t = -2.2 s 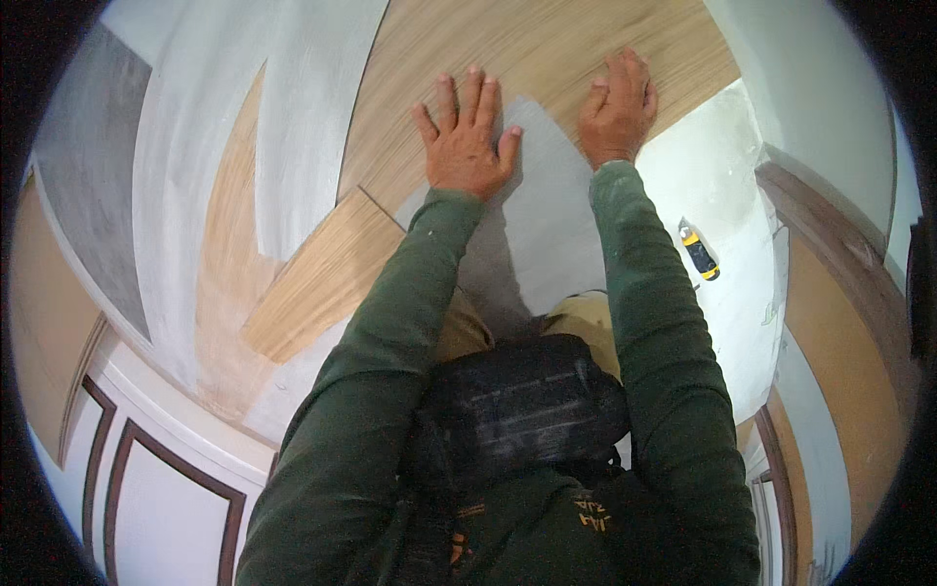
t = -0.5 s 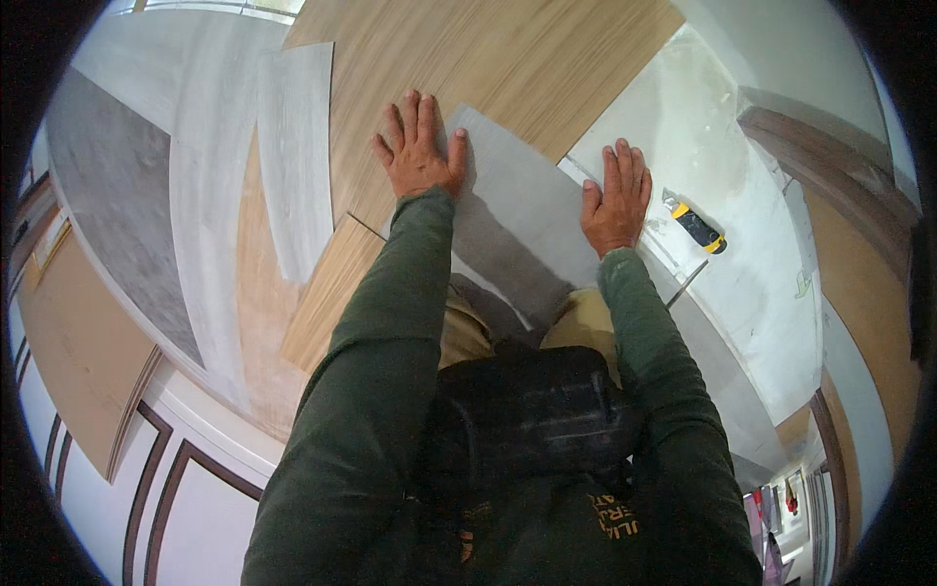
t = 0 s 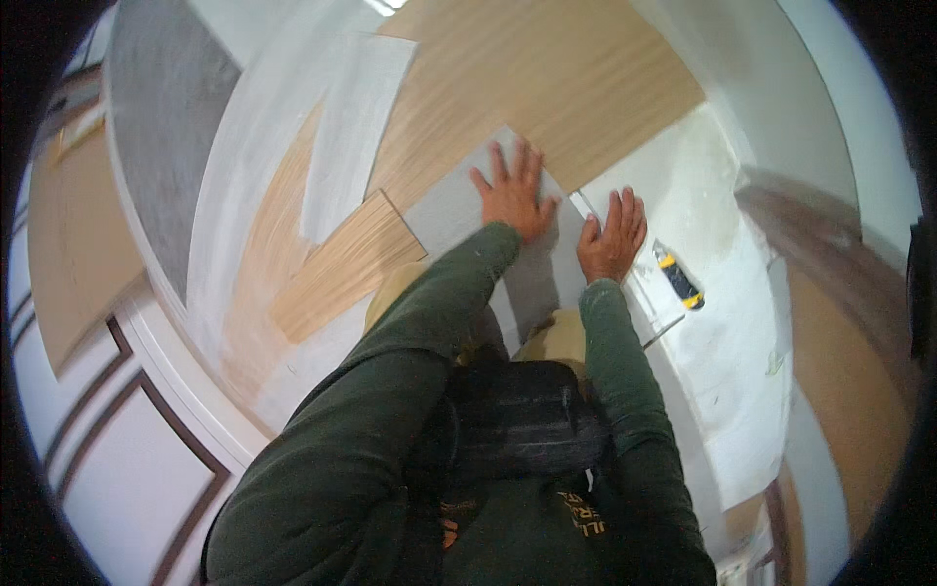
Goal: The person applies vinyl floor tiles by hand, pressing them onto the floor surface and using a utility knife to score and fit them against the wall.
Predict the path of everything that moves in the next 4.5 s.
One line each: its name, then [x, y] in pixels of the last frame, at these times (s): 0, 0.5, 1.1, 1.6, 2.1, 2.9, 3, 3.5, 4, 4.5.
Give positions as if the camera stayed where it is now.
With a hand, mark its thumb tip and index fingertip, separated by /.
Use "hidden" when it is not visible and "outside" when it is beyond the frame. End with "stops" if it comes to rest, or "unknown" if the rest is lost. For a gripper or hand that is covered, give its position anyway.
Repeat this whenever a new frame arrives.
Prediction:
wood-grain vinyl plank: [346, 267] [346, 267] [339, 270] [350, 270] [386, 274] [618, 202] [622, 198] [638, 197] [612, 189] [612, 209]
yellow and black utility knife: [678, 278] [678, 278] [678, 278] [678, 278] [678, 278] [678, 278] [676, 279] [685, 286] [707, 312] [707, 312]
left hand: [554, 197]/[532, 148] [559, 244]/[576, 200] [365, 274]/[333, 236] [341, 238]/[340, 236] [343, 273]/[344, 270] [623, 118]/[605, 125] [630, 121]/[612, 130] [635, 145]/[619, 141] [498, 251]/[457, 212] [501, 272]/[461, 241]
right hand: [596, 217]/[618, 194] [620, 248]/[629, 221] [636, 399]/[638, 396] [633, 440]/[641, 431] [629, 434]/[633, 426] [680, 325]/[699, 306] [675, 310]/[698, 287] [675, 311]/[694, 299] [670, 301]/[690, 287] [616, 260]/[628, 242]

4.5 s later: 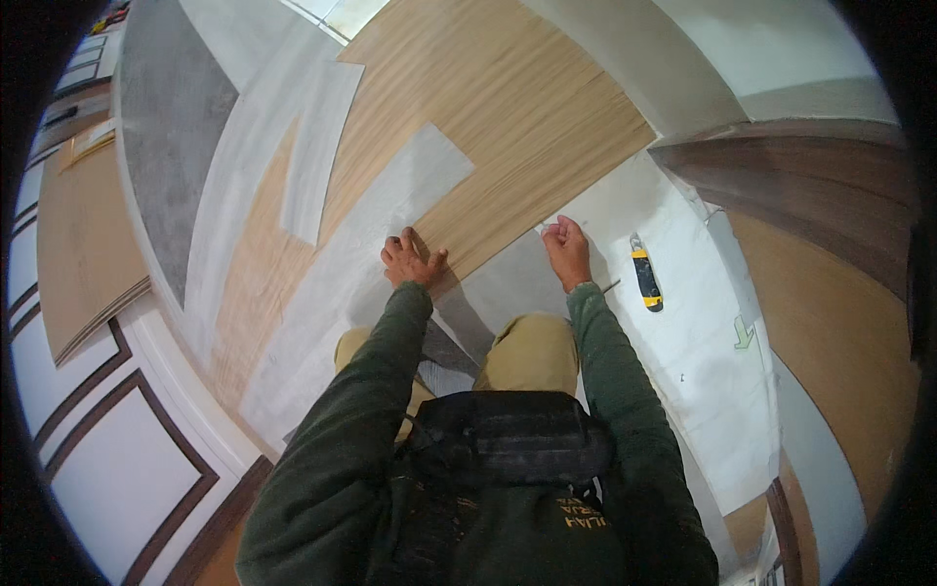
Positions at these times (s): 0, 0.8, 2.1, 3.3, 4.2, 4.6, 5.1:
wood-grain vinyl plank: [527, 183] [530, 190] [541, 197] [542, 194] [535, 195] [537, 195] [528, 193]
left hand: [442, 254]/[406, 229] [470, 293]/[437, 236] [448, 272]/[417, 239] [449, 278]/[432, 247] [442, 259]/[437, 221] [442, 260]/[438, 222] [481, 270]/[456, 217]
right hand: [542, 232]/[555, 217] [553, 224]/[564, 213] [546, 219]/[556, 220] [568, 228]/[567, 230] [559, 214]/[560, 222] stops

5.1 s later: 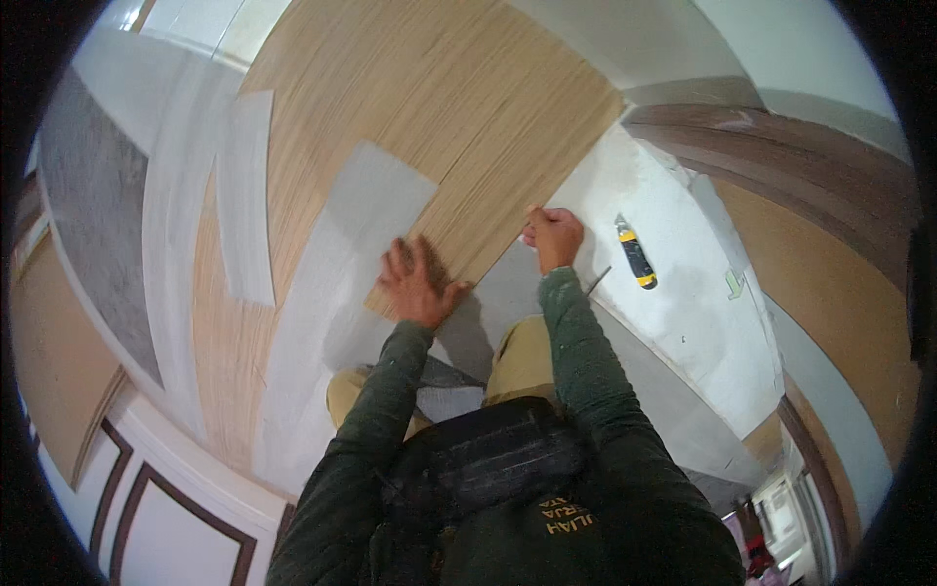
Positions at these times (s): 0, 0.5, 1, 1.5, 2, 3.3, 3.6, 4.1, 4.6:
yellow and black utility knife: [635, 255] [635, 255] [635, 255] [635, 255] [635, 255] [631, 247] [635, 243] [639, 268] [636, 320]
right hand: [534, 209]/[536, 217] [534, 208]/[540, 216] [537, 210]/[541, 218] [541, 207]/[543, 216] [538, 204]/[543, 212] [622, 265]/[642, 251] [623, 261]/[648, 252] [622, 276]/[638, 270] [624, 329]/[641, 320]

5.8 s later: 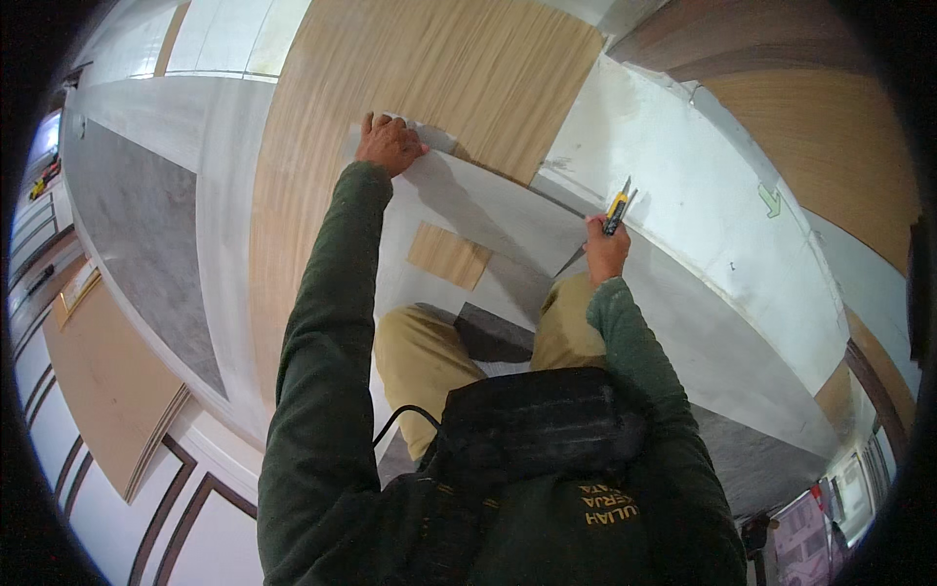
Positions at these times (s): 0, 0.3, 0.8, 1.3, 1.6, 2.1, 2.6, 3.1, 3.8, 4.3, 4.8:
light gray vinyl plank: [483, 212] [485, 197] [472, 190] [480, 186] [476, 184] [484, 188] [486, 189] [477, 187] [475, 173] stops
left hand: [423, 151]/[412, 146] [419, 142]/[404, 117] [398, 154]/[360, 141] [398, 154]/[363, 138] [388, 155]/[356, 141] [387, 154]/[353, 140] [386, 154]/[351, 140] [379, 161]/[349, 148] [394, 157]/[361, 140] stops

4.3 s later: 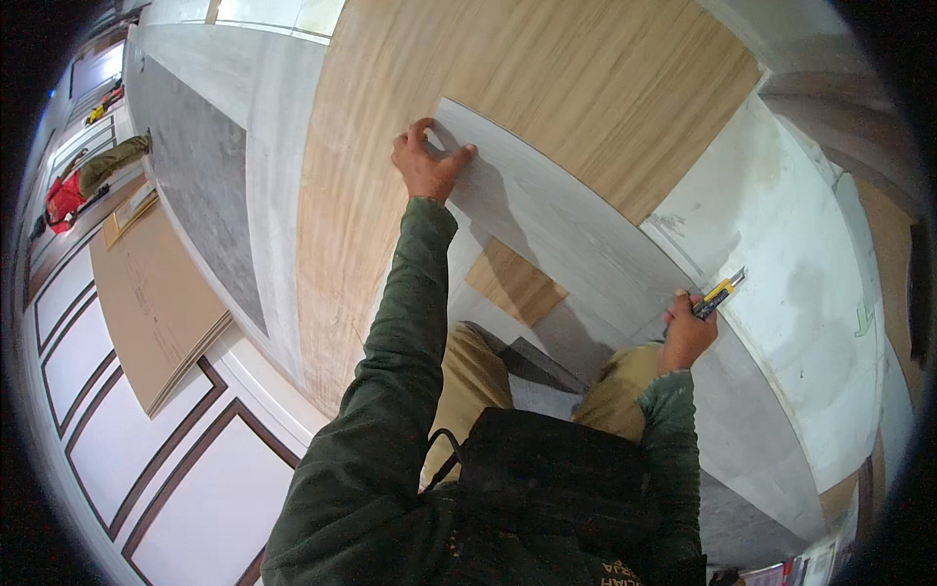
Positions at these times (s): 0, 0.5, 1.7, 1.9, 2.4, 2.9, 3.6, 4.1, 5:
left hand: [471, 152]/[431, 124] [471, 152]/[432, 124] [471, 151]/[434, 122] [473, 152]/[434, 122] [472, 151]/[433, 122] [467, 154]/[431, 122] [467, 155]/[430, 125] [469, 155]/[446, 128] [579, 209]/[484, 146]

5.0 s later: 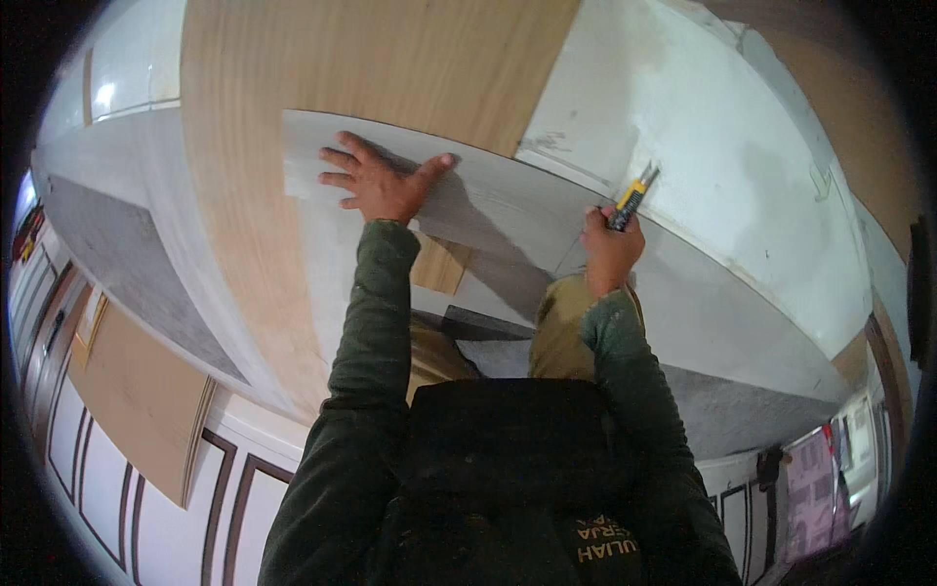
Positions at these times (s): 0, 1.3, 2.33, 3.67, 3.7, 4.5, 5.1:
light gray vinyl plank: [447, 192] [421, 186] [424, 185] [420, 192] stops
yellow and black utility knife: [630, 202] [633, 201] [635, 194] [641, 116] [643, 115] stops
left hand: [452, 162]/[339, 139] [481, 162]/[363, 140] [485, 156]/[371, 134] [480, 175]/[371, 144] [480, 174]/[371, 143] [466, 166]/[405, 121] [441, 135]/[406, 127]
right hand: [592, 210]/[601, 216] [596, 206]/[609, 211] [600, 201]/[611, 206] [625, 133]/[662, 120] [627, 133]/[664, 120] [507, 78]/[536, 21] [503, 80]/[533, 25]

